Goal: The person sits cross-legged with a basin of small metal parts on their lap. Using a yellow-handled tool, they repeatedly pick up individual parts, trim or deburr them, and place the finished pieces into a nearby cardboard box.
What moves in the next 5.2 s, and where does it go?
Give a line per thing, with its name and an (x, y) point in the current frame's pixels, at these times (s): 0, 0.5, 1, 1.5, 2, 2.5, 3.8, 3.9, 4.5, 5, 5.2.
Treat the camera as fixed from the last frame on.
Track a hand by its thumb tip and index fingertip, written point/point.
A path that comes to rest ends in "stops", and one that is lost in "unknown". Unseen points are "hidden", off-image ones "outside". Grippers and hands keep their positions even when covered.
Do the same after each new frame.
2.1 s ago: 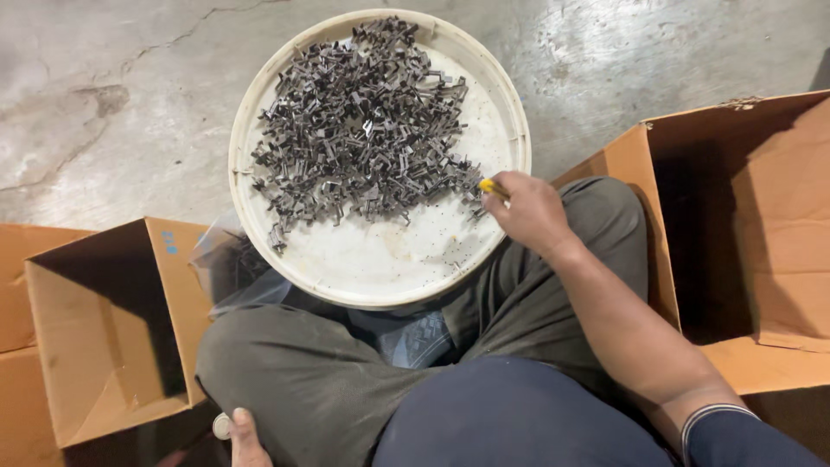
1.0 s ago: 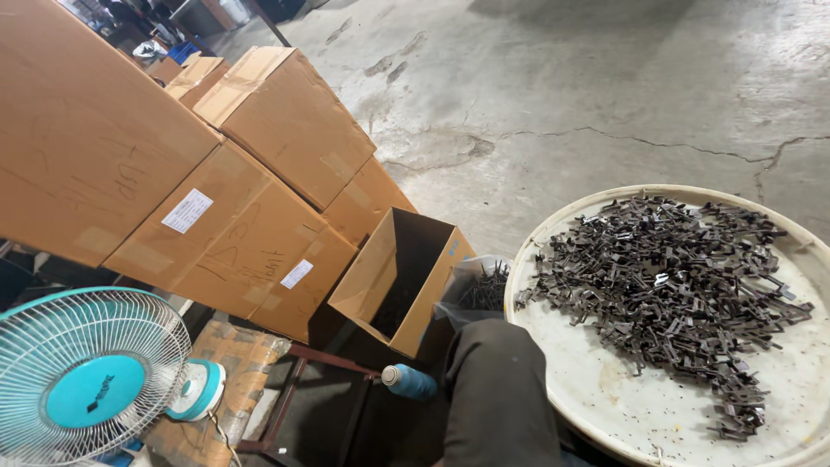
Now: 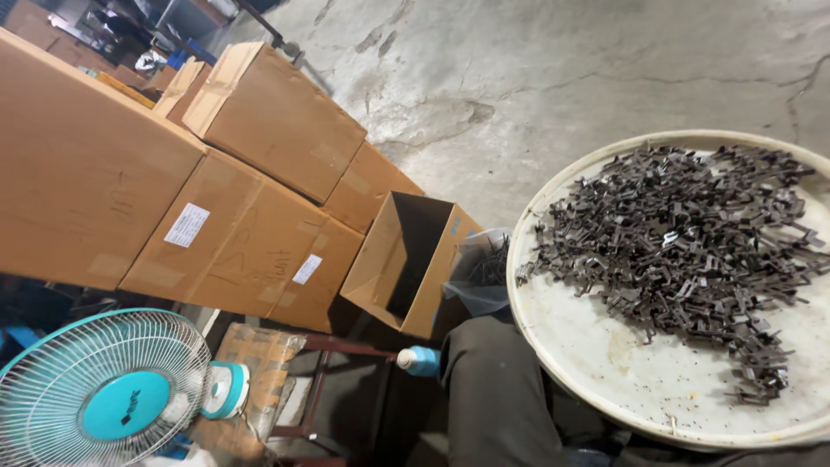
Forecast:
yellow utility knife: hidden hidden outside outside outside outside (679, 382) (676, 382) (696, 386) (678, 398) (668, 392)
small dark bent clip: hidden hidden hidden hidden hidden (503, 331) (614, 375) (616, 375) (615, 382) (630, 384) (627, 380)
left hand: (436, 403)/(444, 404) (418, 372)/(424, 373) (551, 338)/(542, 336) (484, 342)/(480, 341) (446, 381)/(451, 377) (516, 338)/(509, 323) (594, 359)/(616, 374) (596, 361)/(617, 376) (597, 363)/(612, 378) (610, 371)/(625, 379) (608, 369)/(621, 373)
right hand: (777, 357)/(806, 347) (758, 336)/(789, 330) outside outside outside outside (653, 387)/(651, 368) (648, 390)/(647, 374) (685, 377)/(672, 365) (647, 403)/(652, 391) (654, 397)/(648, 376)

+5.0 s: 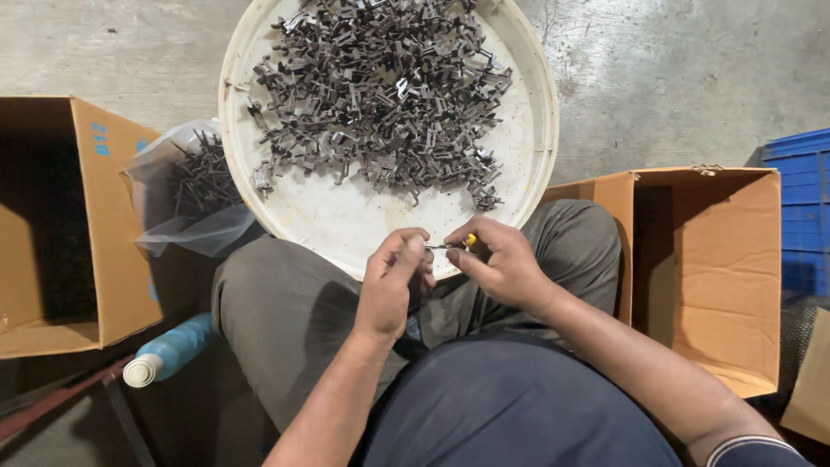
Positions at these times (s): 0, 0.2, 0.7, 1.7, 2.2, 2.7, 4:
yellow utility knife: (472, 241) (468, 240) (472, 253) (503, 242) (505, 244) (504, 244) (473, 254)
small dark bent clip: (436, 246) (434, 244) (443, 256) (441, 250) (446, 251) (442, 253) (436, 266)
left hand: (416, 243)/(429, 243) (415, 241)/(425, 240) (429, 255)/(434, 251) (427, 246)/(434, 253) (435, 246)/(441, 260) (428, 246)/(436, 261) (433, 241)/(434, 259)
right hand: (452, 257)/(451, 244) (459, 250)/(448, 232) (447, 276)/(465, 251) (444, 254)/(475, 240) (448, 257)/(483, 251) (446, 257)/(484, 251) (445, 272)/(468, 256)

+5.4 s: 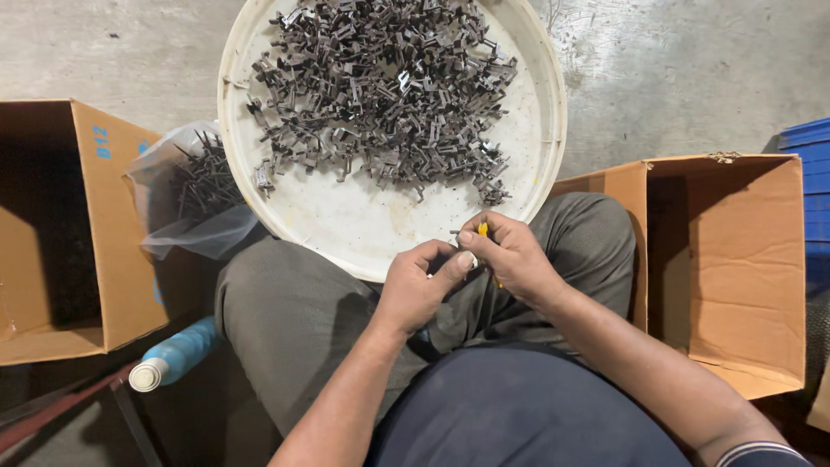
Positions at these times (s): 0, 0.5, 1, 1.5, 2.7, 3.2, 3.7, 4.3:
yellow utility knife: (486, 243) (482, 242) (468, 258) (468, 259) (466, 261) (465, 260) (467, 261) (484, 261)
small dark bent clip: (462, 243) (436, 258) (441, 267) (444, 267) (445, 268) (443, 268) (444, 270) (439, 262)
left hand: (464, 257)/(461, 257) (435, 228)/(437, 238) (442, 235)/(444, 247) (444, 236)/(447, 248) (445, 235)/(448, 248) (445, 235)/(448, 246) (447, 236)/(449, 247) (439, 232)/(442, 242)
right hand: (466, 239)/(463, 243) (457, 271)/(458, 234) (441, 289)/(474, 261) (442, 292)/(476, 265) (440, 291)/(474, 264) stops

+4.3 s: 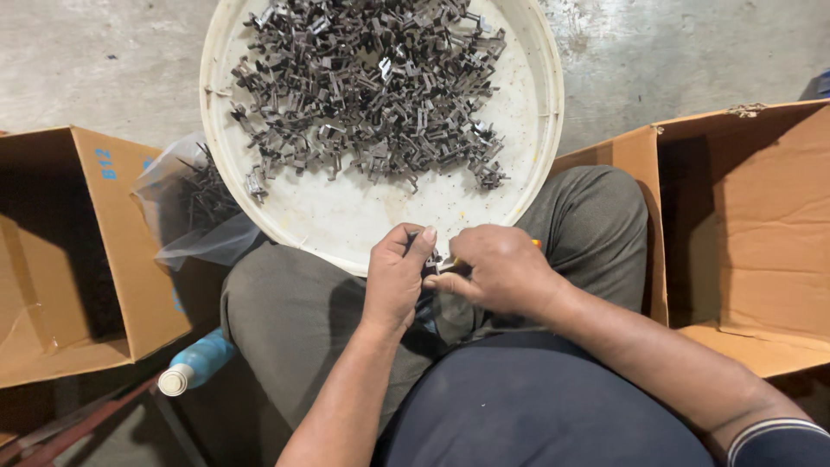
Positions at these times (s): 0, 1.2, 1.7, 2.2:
yellow utility knife: (477, 256) (469, 242) (463, 258) (465, 271)
left hand: (430, 230)/(435, 239) (422, 234)/(428, 237) (430, 247)/(435, 250) (428, 242)/(433, 245)
right hand: (432, 285)/(467, 263) (440, 289)/(468, 255) (440, 307)/(474, 267) (440, 299)/(467, 274)

